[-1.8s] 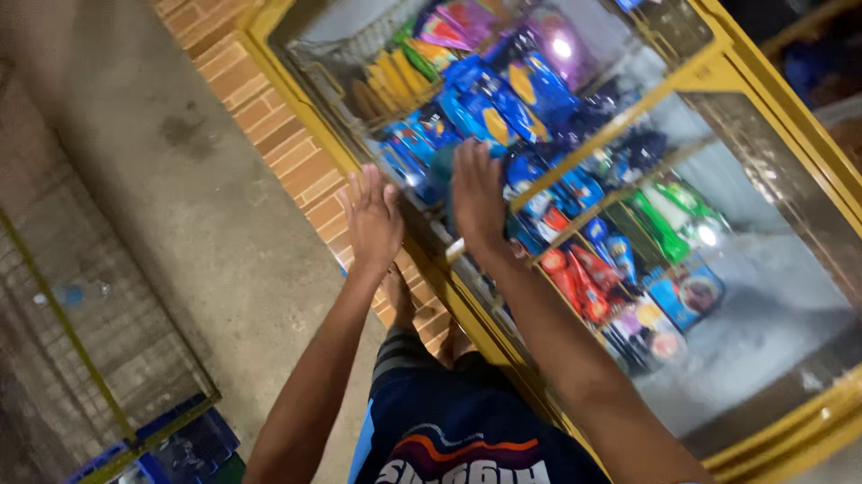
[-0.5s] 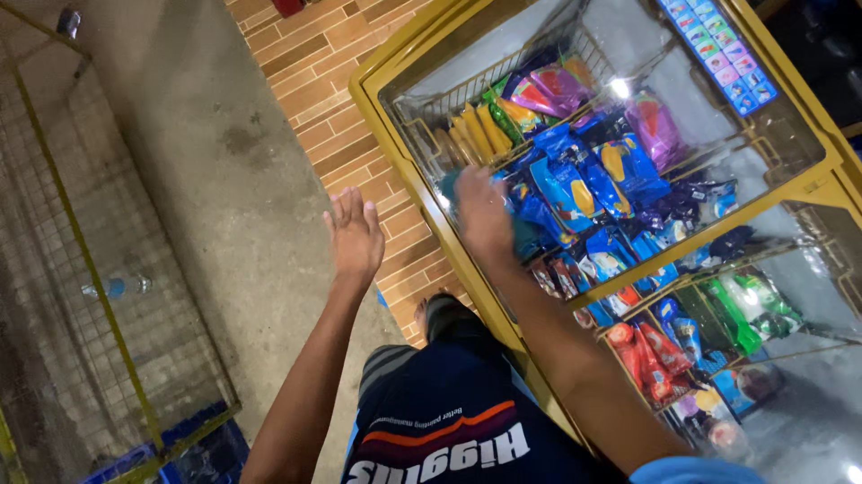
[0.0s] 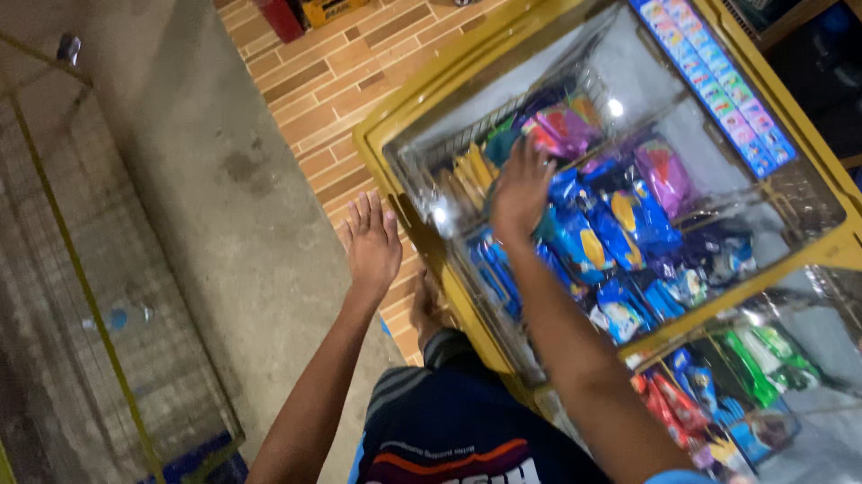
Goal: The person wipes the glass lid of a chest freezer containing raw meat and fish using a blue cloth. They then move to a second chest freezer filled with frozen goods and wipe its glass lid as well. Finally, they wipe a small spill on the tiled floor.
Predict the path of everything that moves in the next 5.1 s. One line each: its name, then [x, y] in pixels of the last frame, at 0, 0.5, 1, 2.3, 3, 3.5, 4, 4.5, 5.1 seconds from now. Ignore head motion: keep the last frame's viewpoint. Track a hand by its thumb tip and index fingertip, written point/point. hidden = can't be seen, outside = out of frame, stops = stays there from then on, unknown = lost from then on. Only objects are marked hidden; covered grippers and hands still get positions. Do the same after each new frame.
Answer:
teal cleaning cloth: [509, 151] [478, 109] [439, 195] [556, 64] [482, 137] [608, 20] [547, 64] outside [541, 65]
left hand: [391, 214]/[372, 193] [398, 152]/[382, 131] [409, 132]/[394, 108] [399, 103]/[390, 86] [438, 62]/[435, 44] [405, 64]/[401, 53] [465, 59]/[460, 44] [477, 44]/[473, 30] [477, 40]/[474, 27]
right hand: [500, 174]/[512, 145] [477, 121]/[483, 91] [387, 161]/[386, 129] [532, 63]/[536, 39] [470, 120]/[470, 105] [605, 7]/outside [535, 53]/[547, 22] outside [531, 56]/[548, 26]

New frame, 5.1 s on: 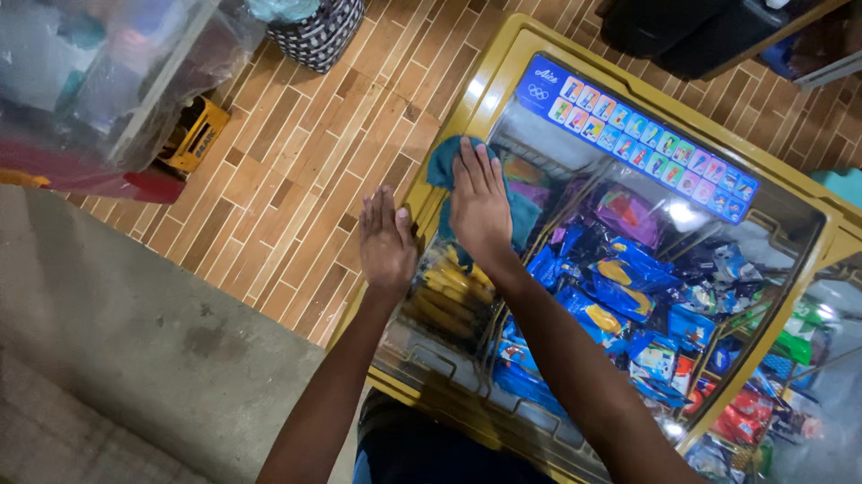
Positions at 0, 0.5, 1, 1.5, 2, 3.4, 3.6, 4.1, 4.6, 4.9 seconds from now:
teal cleaning cloth: [474, 196] [496, 108] [465, 208] [470, 159] [427, 222] [364, 170] [381, 142] [377, 108] [397, 103] [398, 85]
left hand: [401, 212]/[386, 189] [402, 212]/[380, 181] [401, 212]/[382, 182] [404, 208]/[384, 178] [349, 248]/[322, 224] [236, 116]/[221, 88] [267, 75]/[252, 50] [321, 49]/[311, 27] [370, 74]/[364, 57] [378, 70]/[371, 53]
right hand: [460, 190]/[461, 156] [489, 101]/[494, 63] [452, 206]/[446, 171] [457, 164]/[456, 123] [415, 223]/[403, 197] [369, 139]/[375, 140] [384, 109]/[391, 112] [384, 80]/[395, 79] [402, 83]/[409, 79] [402, 65]/[408, 65]

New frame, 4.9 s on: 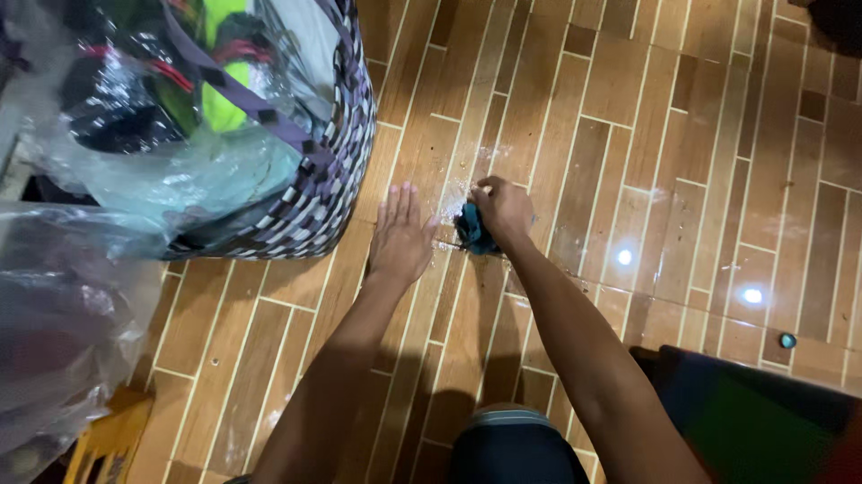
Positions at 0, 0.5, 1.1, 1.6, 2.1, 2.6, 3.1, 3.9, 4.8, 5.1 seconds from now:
teal cleaning cloth: [474, 227] [473, 205] [474, 207] [474, 220] [526, 244] [646, 408] hidden hidden hidden hidden
left hand: [436, 218]/[410, 186] [432, 213]/[406, 188] [429, 231]/[406, 205] [427, 211]/[415, 186] [434, 202]/[418, 177] [652, 309]/[641, 236] unknown
right hand: [475, 190]/[481, 184] [460, 162]/[465, 157] [463, 167]/[468, 165] [476, 176]/[483, 178] [559, 184]/[561, 190] [773, 279]/[764, 283] unknown

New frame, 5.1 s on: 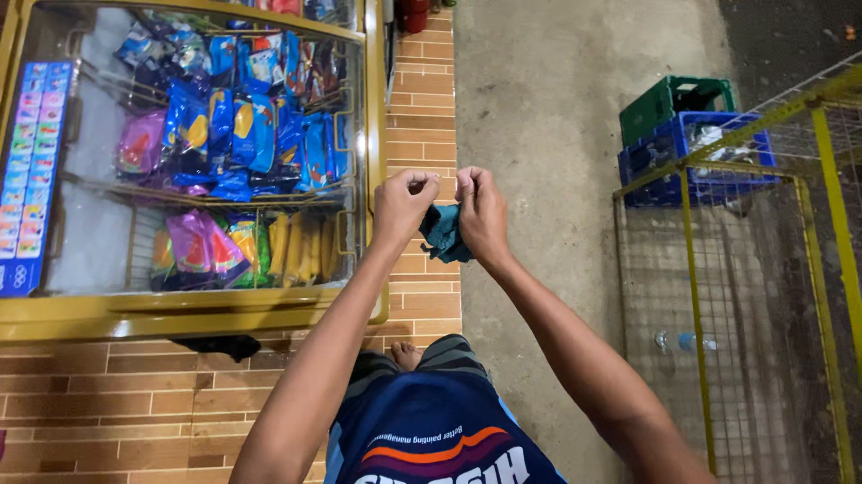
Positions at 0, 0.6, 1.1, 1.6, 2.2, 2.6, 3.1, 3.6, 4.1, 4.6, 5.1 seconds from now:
teal cleaning cloth: [444, 233] [481, 203] [501, 121] [538, 81] [574, 6] outside outside outside [730, 30] [689, 85] [672, 99]
left hand: [436, 179]/[432, 179] [480, 156]/[478, 162] [498, 95]/[498, 107] [542, 56]/[533, 73] outside outside outside outside outside [692, 35]/[712, 18] [665, 58]/[679, 47]
right hand: [464, 174]/[462, 178] [491, 155]/[493, 154] [508, 85]/[514, 88] [548, 45]/[553, 48] outside outside outside outside [764, 15]/[762, 21] [708, 78]/[708, 82] [692, 96]/[691, 99]

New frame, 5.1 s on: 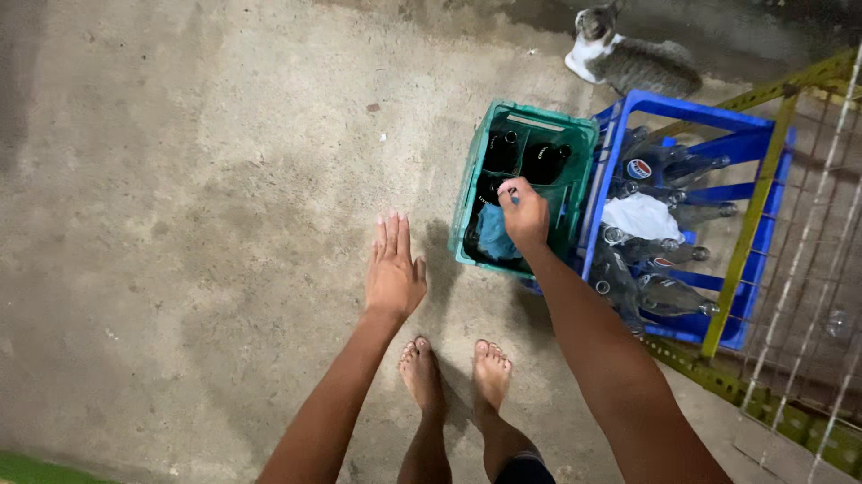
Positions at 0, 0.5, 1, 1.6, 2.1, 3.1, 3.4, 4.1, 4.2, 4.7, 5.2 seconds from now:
teal cleaning cloth: [496, 233] [494, 237] [538, 260] outside outside outside outside outside outside outside outside
left hand: [421, 259]/[399, 216] [415, 268]/[398, 228] [410, 276]/[408, 201] outside/[609, 440] outside outside outside outside outside outside outside
right hand: [502, 190]/[503, 188] [505, 199]/[508, 191] [570, 210]/[569, 201] outside outside outside outside outside outside outside outside

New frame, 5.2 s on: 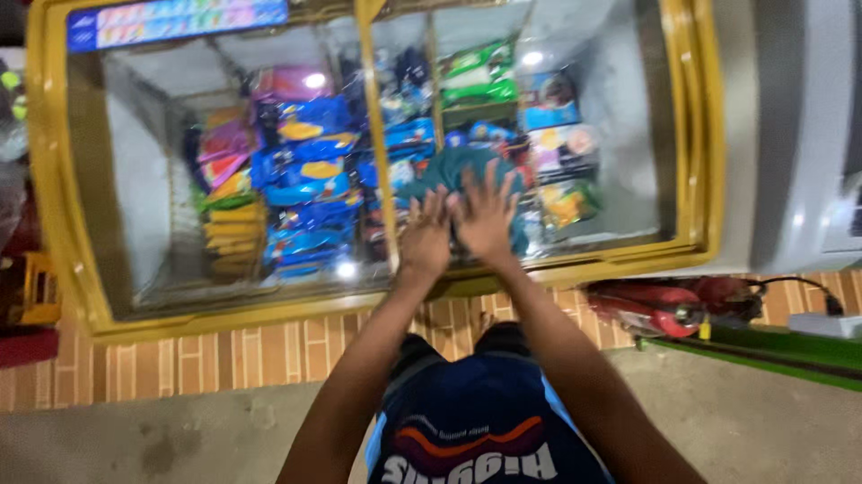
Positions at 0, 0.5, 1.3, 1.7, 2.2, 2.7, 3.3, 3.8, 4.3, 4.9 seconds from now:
teal cleaning cloth: [462, 195] [609, 190] [583, 176] [462, 216] [462, 215] [525, 148] [617, 173] [549, 211] [533, 174] [519, 66]
left hand: [450, 223]/[453, 187] [489, 235]/[494, 198] [412, 212]/[390, 184] [393, 219]/[370, 194] [372, 200]/[348, 174] [403, 190]/[377, 164] [439, 196]/[422, 167] [481, 174]/[463, 144] [483, 157]/[464, 131] [429, 138]/[402, 123]
right hand: [460, 202]/[473, 170] [587, 190]/[619, 160] [556, 175]/[584, 151] [454, 229]/[449, 195] [450, 231]/[453, 200] [496, 150]/[519, 123] [592, 169]/[625, 150] [537, 226]/[548, 193] [504, 193]/[518, 160] [485, 84]/[496, 47]

